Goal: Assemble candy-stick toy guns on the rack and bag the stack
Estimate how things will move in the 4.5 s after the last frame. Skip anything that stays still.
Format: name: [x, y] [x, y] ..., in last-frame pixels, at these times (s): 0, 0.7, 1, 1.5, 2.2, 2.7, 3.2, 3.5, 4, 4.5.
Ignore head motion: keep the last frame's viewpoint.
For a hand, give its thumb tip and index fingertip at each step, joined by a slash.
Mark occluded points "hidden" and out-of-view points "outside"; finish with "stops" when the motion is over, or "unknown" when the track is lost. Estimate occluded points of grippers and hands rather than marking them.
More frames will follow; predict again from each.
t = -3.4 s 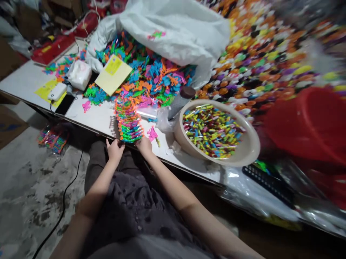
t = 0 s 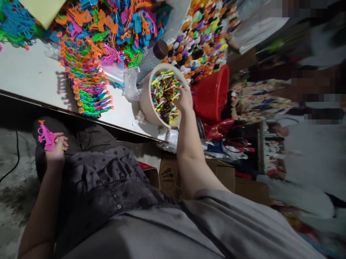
pink toy gun with yellow candy stick: [48, 137] [46, 140] [35, 144] [40, 153] [50, 158] [60, 163] [68, 162] [68, 157] [70, 138] [84, 139]
blue and green toy gun: [118, 86] [118, 86] [118, 86] [118, 84] [87, 142] [85, 143] [87, 145] [87, 143] [125, 114] [108, 118]
red and pink candy stick: hidden hidden [168, 93] [122, 84] [114, 150] [106, 143] [100, 146] [100, 147] [119, 122] hidden
left hand: [64, 139]/[61, 135] [64, 141]/[60, 138] [56, 141]/[53, 135] [58, 141]/[55, 139] unknown
right hand: [173, 100]/[173, 91] [165, 103]/[162, 99] [165, 94]/[164, 88] [122, 87]/[121, 86] [103, 157]/[104, 145] [105, 151]/[99, 140] [101, 153]/[94, 147] [99, 154]/[94, 150] [113, 121]/[113, 118] [105, 119]/[104, 116]

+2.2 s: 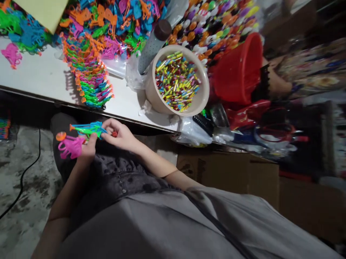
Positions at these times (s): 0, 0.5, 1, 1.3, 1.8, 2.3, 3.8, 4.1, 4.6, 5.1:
pink toy gun with yellow candy stick: [58, 143] [63, 149] [69, 148] [71, 145] [77, 129] [89, 127] hidden [90, 104] [89, 105] [100, 107]
blue and green toy gun: [91, 129] [89, 134] [89, 136] [90, 134] [129, 106] [113, 110] [103, 104] [103, 103] [101, 103] [109, 100]
red and pink candy stick: [113, 133] [106, 127] [102, 131] [103, 133] [123, 112] hidden hidden hidden hidden hidden
right hand: [102, 139]/[104, 129] [104, 133]/[101, 125] [102, 136]/[97, 133] [102, 140]/[99, 137] [117, 111]/[117, 109] [109, 110]/[109, 108] [104, 106]/[105, 106] [105, 107]/[105, 105] [101, 105]/[101, 102] [107, 102]/[107, 99]

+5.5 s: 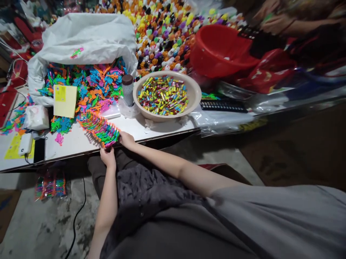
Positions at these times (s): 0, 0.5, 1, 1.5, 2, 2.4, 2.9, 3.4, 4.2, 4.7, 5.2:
pink toy gun with yellow candy stick: [109, 145] [107, 144] [108, 143] [109, 145] [109, 149] [108, 153] stops
blue and green toy gun: [115, 140] [113, 138] [112, 137] [113, 138] [115, 143] [115, 147] stops
clear plastic bag: hidden hidden hidden hidden hidden hidden [107, 116] [93, 102] [92, 160] [61, 204] [103, 161]
left hand: [110, 147]/[108, 148] [109, 147]/[107, 147] [110, 148]/[106, 145] [111, 147]/[107, 146] [111, 150]/[107, 148] [100, 164]/[97, 160] [100, 179]/[100, 173] [102, 174]/[104, 168] [75, 195]/[91, 164] [97, 188]/[94, 188] [102, 168]/[104, 172]
right hand: [118, 139]/[117, 137] [116, 139]/[115, 135] [117, 139]/[115, 135] [116, 140]/[115, 135] [118, 143]/[118, 141] [119, 135]/[115, 135] [109, 117]/[109, 118] [98, 84]/[98, 85] [120, 191]/[122, 196] [113, 190]/[103, 177] [114, 161]/[115, 162]

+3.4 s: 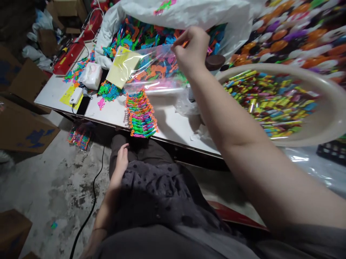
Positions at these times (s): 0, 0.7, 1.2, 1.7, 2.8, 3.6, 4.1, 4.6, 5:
clear plastic bag: [154, 70] [132, 131] [91, 151] [136, 137] [150, 139] [133, 92] [136, 59] [141, 64] [138, 63]
left hand: [125, 148]/[128, 144] [104, 152]/[125, 134] [120, 157]/[117, 155] [134, 143]/[132, 147] [112, 142]/[112, 153] unknown
right hand: [176, 45]/[174, 47] [151, 174]/[148, 179] [138, 168]/[134, 151] [150, 143]/[147, 145] [167, 129]/[177, 121] [145, 100]/[132, 99] [163, 55]/[149, 79] [168, 61]/[153, 73] [169, 67]/[154, 60]

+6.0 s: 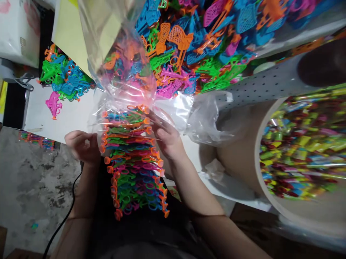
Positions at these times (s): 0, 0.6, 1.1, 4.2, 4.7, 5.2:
rack of stacked colorful toy guns: [134, 161] [134, 161] [134, 161] [172, 258] [164, 231] [174, 258]
clear plastic bag: [122, 76] [120, 74] [126, 80] [166, 186] [158, 175] [164, 187]
left hand: [96, 133]/[89, 137] [95, 139]/[90, 140] [94, 127]/[88, 134] [146, 202]/[144, 194] [137, 198]/[138, 202] [138, 221]/[134, 216]
right hand: [159, 132]/[149, 108] [162, 147]/[147, 108] [149, 134]/[144, 130] unknown

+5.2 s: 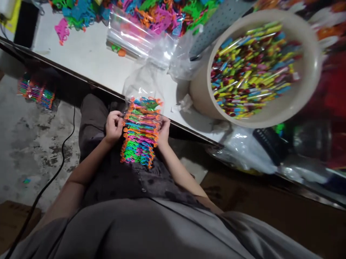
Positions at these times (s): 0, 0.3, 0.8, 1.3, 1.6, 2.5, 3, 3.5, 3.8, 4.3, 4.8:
rack of stacked colorful toy guns: [142, 132] [140, 129] [137, 128] [143, 128] [145, 128] [144, 129] [141, 127] [142, 127] [141, 125] [120, 138] [104, 136]
pink toy gun with yellow candy stick: hidden hidden hidden hidden hidden hidden hidden hidden [133, 162] [117, 163] [100, 155]
blue and green toy gun: hidden hidden hidden hidden hidden hidden hidden hidden [147, 162] [139, 158] [119, 151]
clear plastic bag: [143, 97] [141, 96] [135, 93] [141, 94] [144, 96] [142, 97] [139, 98] [142, 108] [141, 111] [114, 126] [104, 126]
left hand: [121, 119]/[118, 122] [118, 123]/[113, 126] [119, 136]/[116, 137] [127, 143]/[123, 142] [130, 142]/[126, 142] [128, 147]/[124, 147] [123, 147]/[120, 147] [119, 162]/[119, 164] [122, 155]/[120, 154] [95, 150]/[93, 148] unknown
right hand: [151, 125]/[158, 122] [158, 124]/[161, 126] [156, 129]/[158, 135] [161, 129]/[168, 138] [163, 131]/[168, 139] [163, 140]/[164, 143] [160, 141]/[163, 146] [156, 157]/[165, 161] [161, 147]/[169, 155] [152, 140]/[168, 148] [130, 138]/[150, 142]

